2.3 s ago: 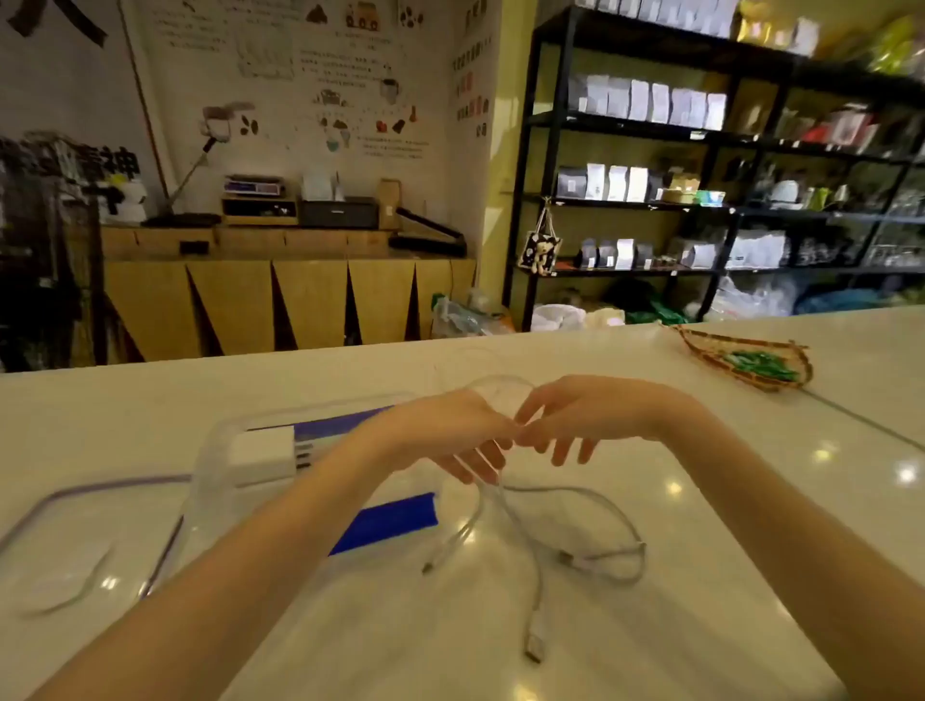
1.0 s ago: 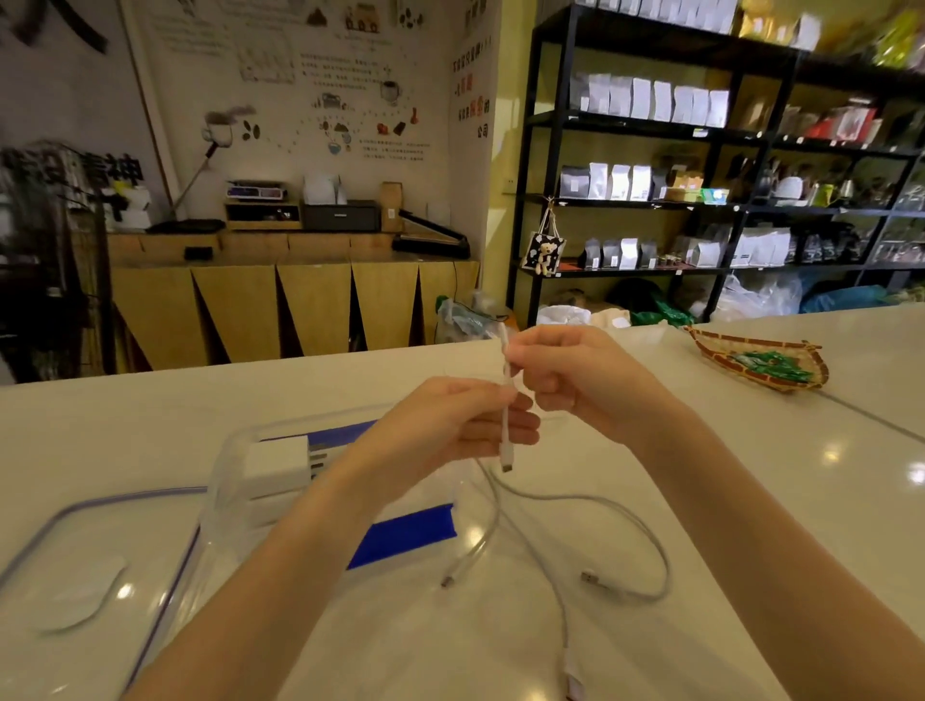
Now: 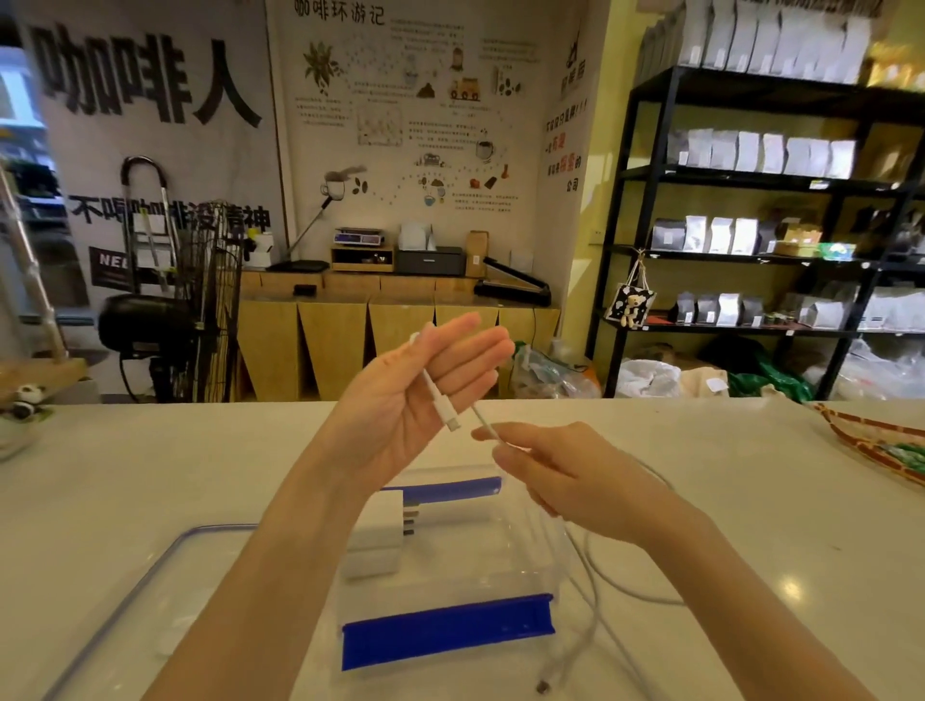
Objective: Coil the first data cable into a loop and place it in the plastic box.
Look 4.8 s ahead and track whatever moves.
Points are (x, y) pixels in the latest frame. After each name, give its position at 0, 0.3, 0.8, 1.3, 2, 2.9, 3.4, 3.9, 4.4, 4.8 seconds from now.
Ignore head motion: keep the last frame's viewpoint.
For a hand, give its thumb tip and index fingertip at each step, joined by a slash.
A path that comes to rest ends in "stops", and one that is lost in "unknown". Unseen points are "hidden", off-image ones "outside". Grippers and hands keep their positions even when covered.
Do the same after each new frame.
thin white data cable: (484, 423) (485, 458) (524, 446) (583, 467) (511, 418) (552, 470) (502, 422) (505, 406) (535, 479) (530, 419)
left hand: (431, 325)/(490, 315) (476, 349)/(512, 329) (531, 377)/(555, 356) (608, 452)/(633, 504) (483, 320)/(502, 326) (575, 413)/(583, 526) (489, 319)/(534, 341) (518, 362)/(555, 384) (563, 413)/(555, 494) (561, 377)/(568, 438)
right hand: (482, 446)/(459, 424) (485, 482)/(475, 493) (528, 444)/(528, 438) (565, 481)/(554, 457) (506, 421)/(479, 433) (582, 431)/(564, 412) (509, 425)/(491, 434) (513, 456)/(501, 466) (551, 467)/(543, 472) (555, 389)/(543, 397)

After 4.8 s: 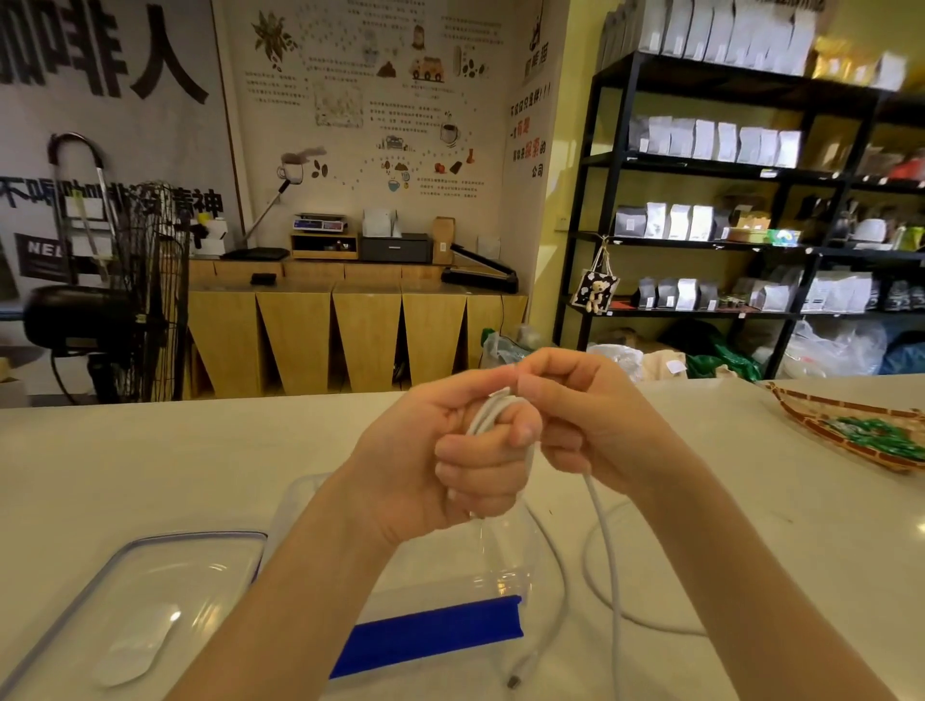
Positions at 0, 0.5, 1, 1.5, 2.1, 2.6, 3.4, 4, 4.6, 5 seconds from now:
thin white data cable: (494, 413) (381, 375) (490, 468) (453, 406) (418, 378) (475, 420) (509, 404) (488, 432) (490, 414) (508, 393)
left hand: (527, 366)/(535, 433) (341, 297)/(375, 299) (529, 425)/(543, 477) (466, 326)/(485, 351) (450, 352)/(480, 386) (474, 331)/(505, 472) (509, 383)/(522, 375) (484, 396)/(485, 424) (470, 379)/(484, 424) (486, 361)/(499, 403)
right hand: (520, 380)/(508, 388) (432, 433)/(397, 438) (501, 413)/(483, 413) (491, 382)/(467, 389) (468, 450)/(447, 445) (499, 379)/(483, 371) (527, 350)/(519, 395) (548, 370)/(549, 416) (492, 386)/(469, 366) (521, 358)/(550, 323)

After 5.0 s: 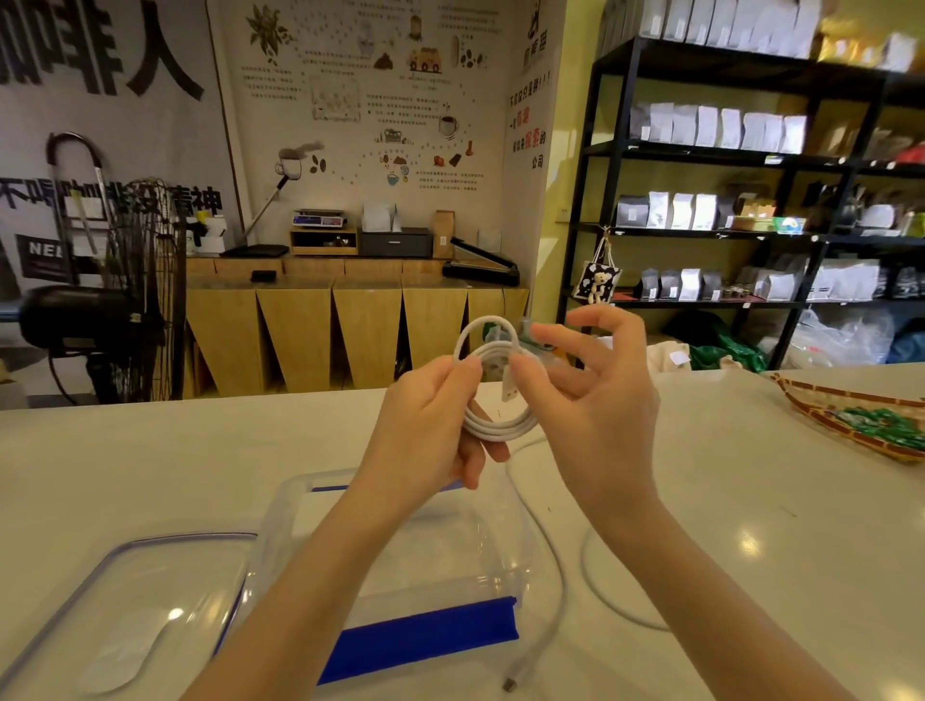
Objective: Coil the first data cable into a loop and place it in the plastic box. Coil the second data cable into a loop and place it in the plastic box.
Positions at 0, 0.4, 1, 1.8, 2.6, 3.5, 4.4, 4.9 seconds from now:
thin white data cable: (497, 390) (489, 397) (458, 381) (433, 472) (442, 531) stops
thicker white data cable: (585, 542) (585, 542) (585, 542) (585, 542) (585, 542) (585, 542) (672, 662) (686, 574)
left hand: (476, 357)/(489, 400) (463, 368)/(471, 410) (435, 341)/(445, 394) (427, 446)/(425, 472) (420, 515)/(431, 514) (432, 489)/(440, 487) (656, 668)/(642, 653) (676, 585)/(665, 563)
right hand: (512, 353)/(542, 316) (504, 369)/(470, 353) (510, 352)/(539, 405) (452, 455)/(454, 450) (457, 512)/(458, 495) (476, 456)/(464, 455) (650, 610)/(639, 610) (647, 449)/(633, 452)

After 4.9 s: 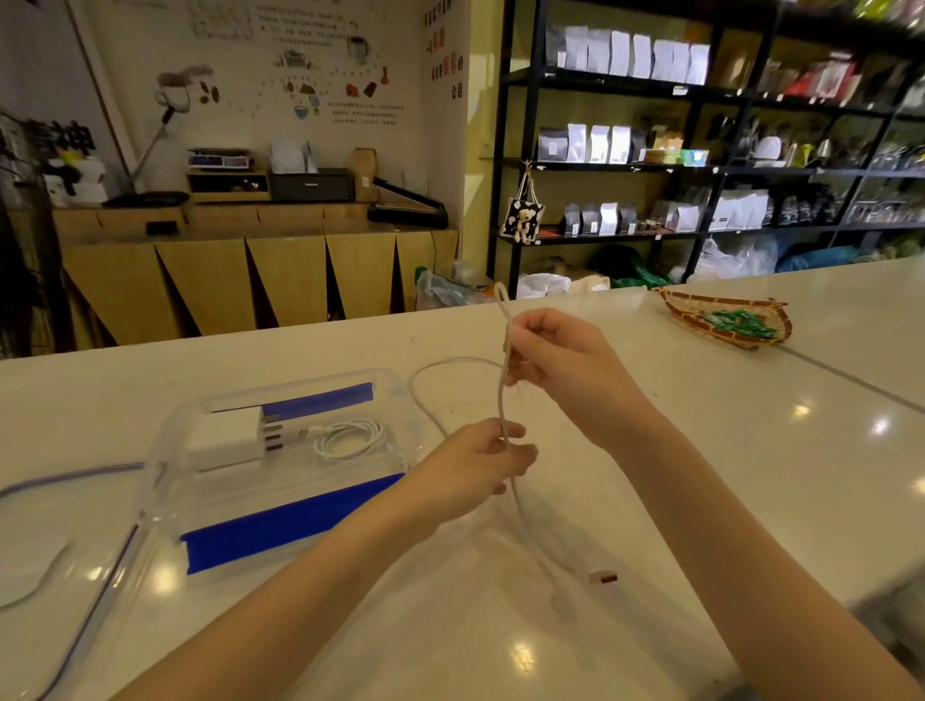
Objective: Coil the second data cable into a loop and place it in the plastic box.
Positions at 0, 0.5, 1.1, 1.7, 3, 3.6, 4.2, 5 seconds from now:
thicker white data cable: (503, 405) (468, 272) (316, 283) (238, 258) (196, 281) (203, 226) (214, 271) (213, 271)
left hand: (535, 443)/(534, 432) (449, 321)/(471, 328) (348, 229)/(390, 221) (352, 276)/(379, 288) (263, 224)/(310, 235) (303, 222)/(331, 260) (240, 207)/(294, 213) (414, 325)/(415, 360)
right hand: (509, 333)/(497, 337) (538, 270)/(530, 267) (364, 304)/(344, 299) (324, 321)/(321, 337) (299, 359)/(284, 379) (360, 244)/(334, 245) (300, 366)/(300, 380) (344, 312)/(362, 317)

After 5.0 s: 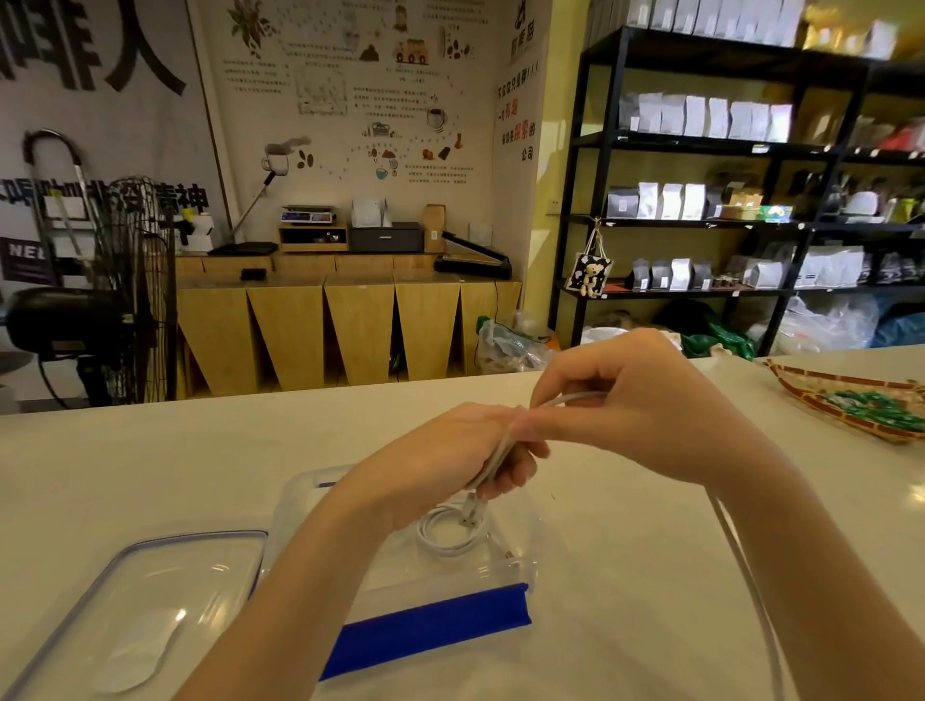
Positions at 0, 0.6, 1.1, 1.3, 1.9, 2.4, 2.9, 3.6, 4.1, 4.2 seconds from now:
thicker white data cable: (499, 455) (482, 411) (441, 362) (428, 365) (475, 407) (482, 397) (414, 375) (484, 414) (478, 407) (498, 389)
left hand: (553, 423)/(556, 464) (482, 345)/(487, 372) (397, 297)/(422, 296) (377, 295)/(433, 287) (501, 357)/(515, 410) (475, 318)/(482, 373) (363, 302)/(421, 309) (498, 350)/(513, 416) (487, 343)/(487, 392) (513, 374)/(510, 374)
right hand: (517, 429)/(517, 423) (496, 347)/(497, 372) (469, 377)/(453, 406) (433, 413)/(426, 439) (466, 427)/(488, 454) (517, 336)/(527, 382) (436, 445)/(421, 462) (501, 370)/(506, 374) (489, 359)/(478, 369) (514, 344)/(505, 356)

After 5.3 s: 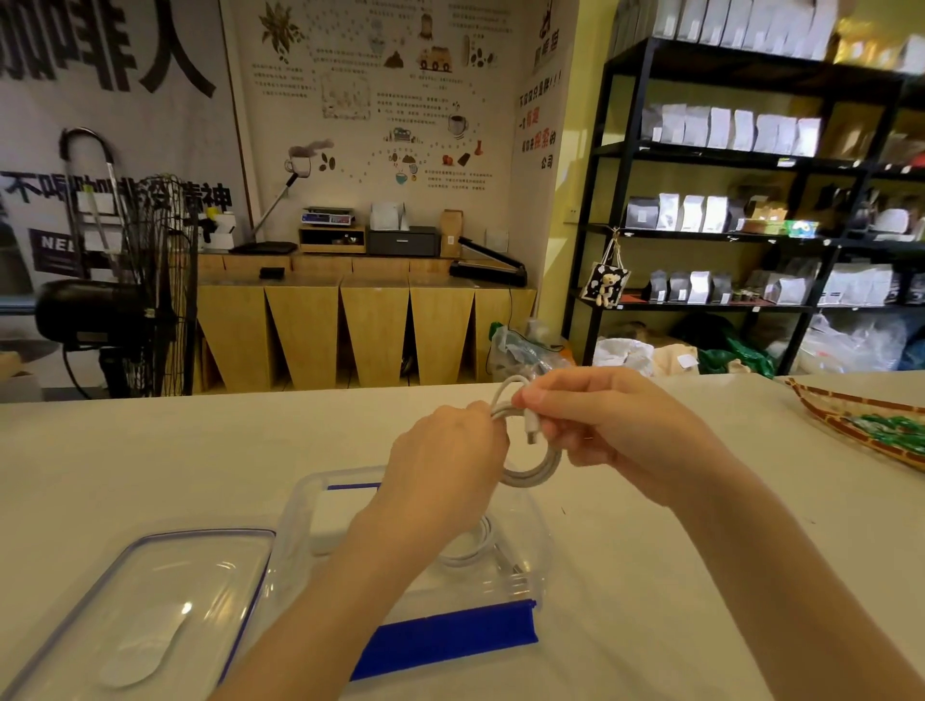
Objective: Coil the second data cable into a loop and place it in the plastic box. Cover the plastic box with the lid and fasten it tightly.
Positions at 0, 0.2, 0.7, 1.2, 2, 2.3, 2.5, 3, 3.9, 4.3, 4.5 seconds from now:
thicker white data cable: (522, 437) (508, 419) (517, 391) (502, 372) (451, 453) (395, 532) (398, 565) (404, 570) (383, 605) hidden hidden
left hand: (495, 425)/(488, 437) (491, 393)/(487, 436) (498, 365)/(505, 408) (482, 359)/(482, 398) (440, 427)/(427, 463) (395, 520)/(381, 551) (391, 554)/(374, 571) (397, 567)/(377, 567) (219, 538)/(235, 512) outside outside
right hand: (517, 395)/(505, 417) (512, 411)/(504, 412) (511, 374)/(517, 347) (530, 361)/(498, 375) (474, 432)/(463, 451) (420, 519)/(420, 524) (419, 542)/(422, 541) (417, 559)/(423, 557) (250, 482)/(235, 479) (209, 519)/(211, 505) (240, 519)/(236, 512)

